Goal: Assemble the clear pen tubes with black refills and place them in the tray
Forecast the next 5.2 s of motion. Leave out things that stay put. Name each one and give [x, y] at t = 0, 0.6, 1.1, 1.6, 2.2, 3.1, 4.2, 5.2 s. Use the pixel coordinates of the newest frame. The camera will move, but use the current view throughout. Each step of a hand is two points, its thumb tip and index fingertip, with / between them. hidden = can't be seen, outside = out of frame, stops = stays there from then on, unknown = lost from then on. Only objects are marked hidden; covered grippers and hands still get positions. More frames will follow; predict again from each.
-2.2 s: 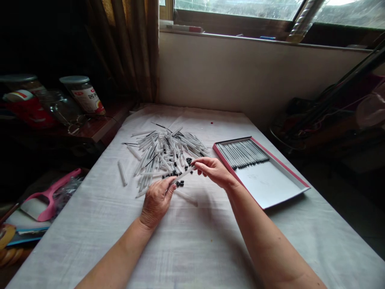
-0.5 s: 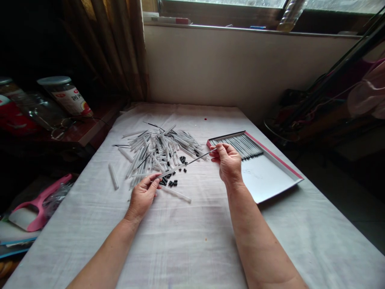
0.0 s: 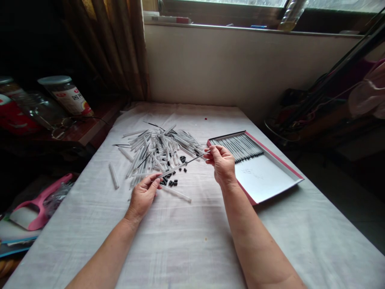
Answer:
clear pen tube: [170, 170] [169, 169] [171, 170] [173, 172] [178, 176] [179, 179] stops
black pen refill: [195, 158] [172, 168] [173, 170] [174, 171] hidden hidden hidden hidden
small black pen plug: hidden hidden [188, 163] [187, 164] [195, 173] stops
left hand: [163, 179]/[162, 174] [161, 178]/[161, 174] [162, 179]/[162, 174] [163, 180]/[163, 175] [164, 184]/[167, 179] [165, 184]/[168, 180] [167, 182]/[167, 180] [168, 185]/[168, 184]
right hand: [211, 144]/[209, 149] [186, 171]/[185, 168] [189, 164]/[188, 162] [187, 167]/[186, 163] [193, 168]/[194, 180] [196, 176]/[195, 179] [197, 174]/[197, 177] [195, 178]/[193, 173]

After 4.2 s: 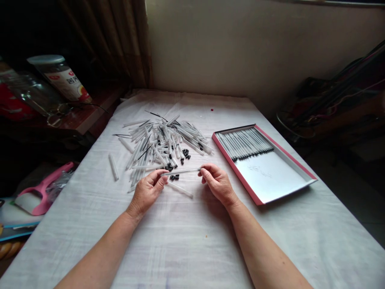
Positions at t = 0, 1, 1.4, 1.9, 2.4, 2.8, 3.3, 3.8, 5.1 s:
clear pen tube: [182, 171] [183, 174] [192, 169] [192, 170] [194, 168] [195, 168] [204, 162] [192, 168] [191, 172]
left hand: [167, 177]/[168, 173] [169, 180]/[169, 178] [157, 180]/[158, 177] [139, 184]/[139, 183] [166, 163]/[168, 164] [172, 162]/[171, 162] [177, 156]/[179, 152] [176, 165]/[171, 162] [184, 171]/[178, 169]
right hand: [201, 170]/[200, 172] [198, 173]/[196, 168] [202, 172]/[200, 172] [202, 172]/[200, 171] [203, 170]/[202, 170] [205, 169]/[202, 169] [213, 165]/[210, 165] [206, 170]/[203, 168] [203, 174]/[198, 175]

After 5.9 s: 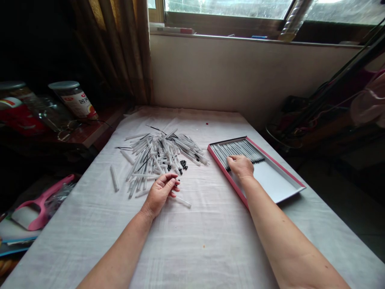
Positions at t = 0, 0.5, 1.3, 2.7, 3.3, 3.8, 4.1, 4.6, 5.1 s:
clear pen tube: hidden hidden hidden [155, 174] [157, 180] [166, 174] stops
black pen refill: hidden hidden hidden hidden [171, 144] [196, 156] [185, 162] hidden hidden
left hand: [178, 179]/[177, 177] [178, 180]/[177, 178] [174, 178]/[175, 176] [152, 178]/[152, 177] [153, 179]/[154, 176] [157, 183]/[159, 177] [158, 183]/[160, 178] stops
right hand: [228, 158]/[227, 160] [231, 161]/[226, 157] [198, 165]/[199, 164] [169, 159]/[169, 157] [176, 148]/[176, 150] [215, 139]/[212, 144] [202, 145]/[199, 149] [171, 169]/[168, 163] [196, 165]/[191, 163]

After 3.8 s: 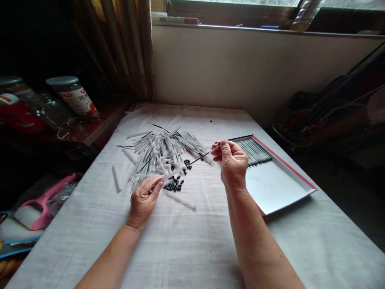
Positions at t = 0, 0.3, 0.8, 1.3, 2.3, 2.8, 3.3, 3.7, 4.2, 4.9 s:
clear pen tube: [170, 175] [169, 177] [168, 174] [168, 174] [181, 185] [181, 185] [181, 186] [182, 188] stops
black pen refill: [202, 157] [190, 163] hidden hidden hidden hidden hidden hidden hidden hidden
small black pen plug: hidden hidden hidden [197, 162] [191, 181] [192, 181] [192, 182] [192, 186] stops
left hand: [161, 184]/[163, 178] [162, 184]/[164, 179] [163, 185]/[163, 181] [164, 186]/[165, 180] [171, 192]/[174, 187] [172, 193]/[174, 187] [172, 193]/[174, 188] stops
right hand: [223, 139]/[219, 144] [209, 145]/[205, 149] [175, 170]/[172, 163] [200, 165]/[195, 163] [193, 183]/[190, 179] [193, 181]/[191, 178] [194, 184]/[189, 180] [194, 185]/[189, 184] [194, 188]/[191, 183] [194, 186]/[194, 192]

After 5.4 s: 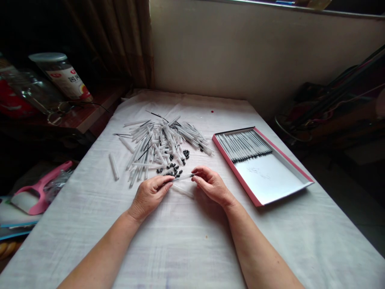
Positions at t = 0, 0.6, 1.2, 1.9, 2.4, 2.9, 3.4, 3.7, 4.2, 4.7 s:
clear pen tube: [182, 177] [184, 174] [183, 175] [184, 174] [187, 179] [203, 170] [209, 166] [198, 177] [194, 181] [195, 183]
small black pen plug: [193, 175] [201, 170] [198, 171] [200, 170] hidden hidden hidden hidden hidden hidden
left hand: [171, 184]/[174, 180] [168, 180]/[170, 179] [169, 180]/[169, 181] [169, 180]/[171, 183] [174, 182]/[173, 180] [176, 159]/[180, 159] [181, 163]/[181, 161] [175, 178]/[175, 173] [179, 182]/[181, 179] [185, 185]/[185, 183]
right hand: [193, 178]/[191, 174] [201, 170]/[199, 169] [199, 170]/[199, 173] [200, 170]/[199, 171] [199, 178]/[197, 170] [215, 176]/[211, 174] [222, 173]/[216, 171] [214, 181]/[208, 179] [208, 184]/[203, 183] [207, 186]/[202, 185]

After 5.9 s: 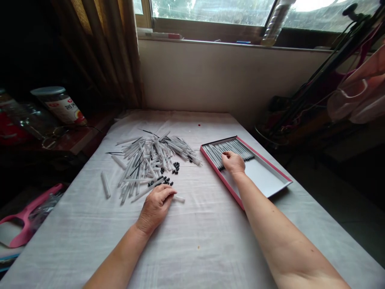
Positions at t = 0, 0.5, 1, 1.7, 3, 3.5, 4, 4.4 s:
clear pen tube: [174, 197] [173, 198] [165, 184] [164, 184] [168, 182] stops
black pen refill: hidden hidden hidden hidden [192, 159] [192, 161] [203, 171] [199, 174]
left hand: [171, 195]/[177, 194] [170, 197]/[175, 195] [153, 191]/[164, 187] [155, 191]/[165, 187] [164, 189]/[166, 184] stops
right hand: [223, 155]/[221, 155] [222, 157]/[220, 155] [191, 160]/[189, 160] [184, 159]/[186, 160] [198, 166]/[199, 165] [200, 165]/[200, 166] [222, 164]/[221, 167] [215, 165]/[216, 167]

